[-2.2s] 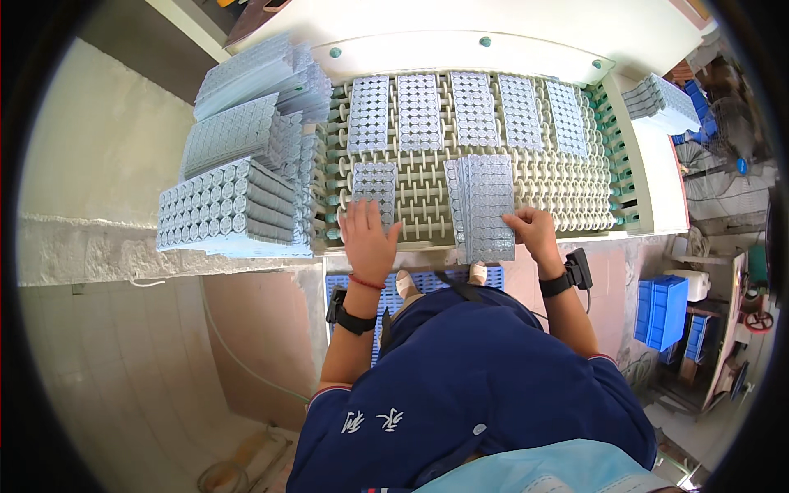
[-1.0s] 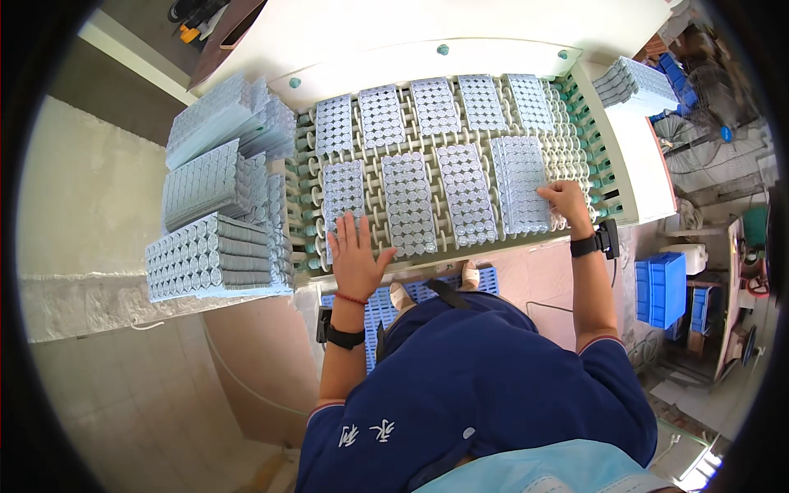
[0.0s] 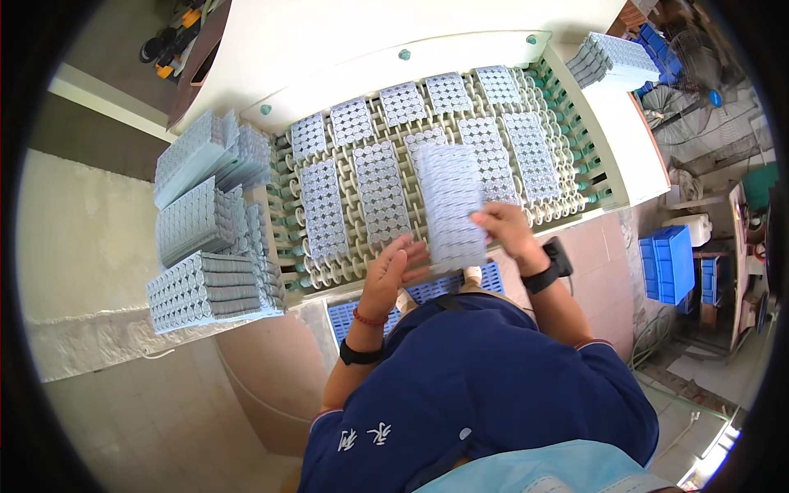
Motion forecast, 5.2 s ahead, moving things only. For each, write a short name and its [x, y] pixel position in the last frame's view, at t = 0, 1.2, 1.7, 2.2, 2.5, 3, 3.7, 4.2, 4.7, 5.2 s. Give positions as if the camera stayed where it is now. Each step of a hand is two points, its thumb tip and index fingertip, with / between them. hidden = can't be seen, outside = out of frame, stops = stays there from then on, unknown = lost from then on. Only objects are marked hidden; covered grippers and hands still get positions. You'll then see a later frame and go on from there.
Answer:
bunch of pale blue perforated sheets: [451, 205] [355, 265] [369, 261] [436, 222] [443, 214] [441, 202] [440, 177] stops
stack of pale blue perforated sheets: [623, 55] [623, 55] [623, 55] [623, 55] [623, 55] [623, 55] [624, 55] [630, 59] [548, 137] [392, 226]
pale blue perforated sheet: hidden hidden hidden [329, 264] [334, 253] [337, 247] [330, 211] stops
left hand: [405, 256]/[410, 238] [356, 302]/[364, 291] [362, 298]/[369, 289] [343, 285]/[322, 278] [343, 283]/[320, 276] [340, 277]/[317, 270] [347, 293]/[326, 286] [340, 282]/[325, 274] [353, 239]/[370, 223] [378, 237]/[390, 220]
right hand: [477, 218]/[478, 226] [397, 271]/[399, 270] [404, 277]/[410, 283] [464, 246]/[466, 248] [455, 258]/[460, 231] [445, 263]/[441, 231] [595, 66]/[636, 68] [633, 74]/[628, 79] [566, 186]/[552, 181] [426, 261]/[422, 251]

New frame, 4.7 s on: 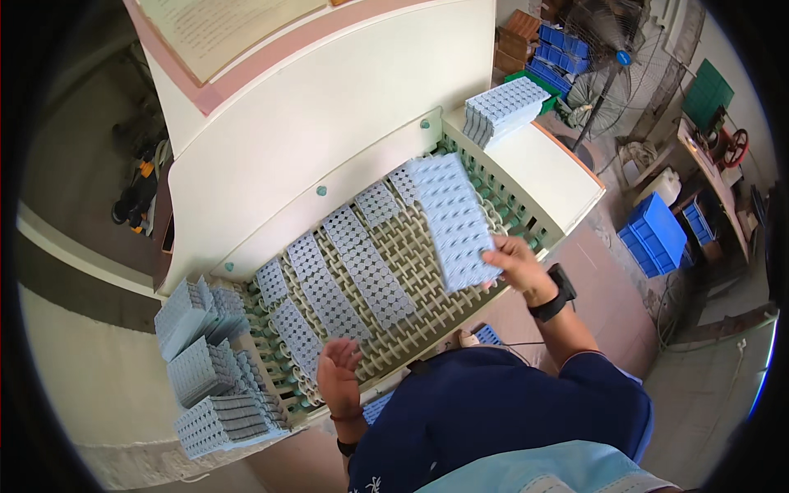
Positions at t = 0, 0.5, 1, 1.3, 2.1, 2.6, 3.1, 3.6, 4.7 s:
stack of pale blue perforated sheets: [454, 222] [355, 342] [345, 360] [348, 359] [345, 338] [348, 336] [349, 355] [347, 357] [347, 345]
pale blue perforated sheet: hidden hidden [364, 306] [386, 256] [390, 323] [395, 319] [407, 218] [400, 222] [362, 330]
left hand: [326, 362]/[337, 344] [348, 353]/[355, 335] [335, 371]/[342, 355] [334, 371]/[344, 355] [338, 348]/[349, 333] [340, 345]/[350, 328] [338, 363]/[343, 348] [334, 368]/[343, 353] [349, 347]/[349, 333]
right hand: [484, 258]/[474, 256] [391, 362]/[388, 354] [401, 313]/[402, 315] [418, 272]/[420, 274] [436, 299]/[421, 292] [436, 290]/[427, 288] [433, 230]/[433, 233] [426, 232]/[426, 236] [398, 345]/[401, 343]

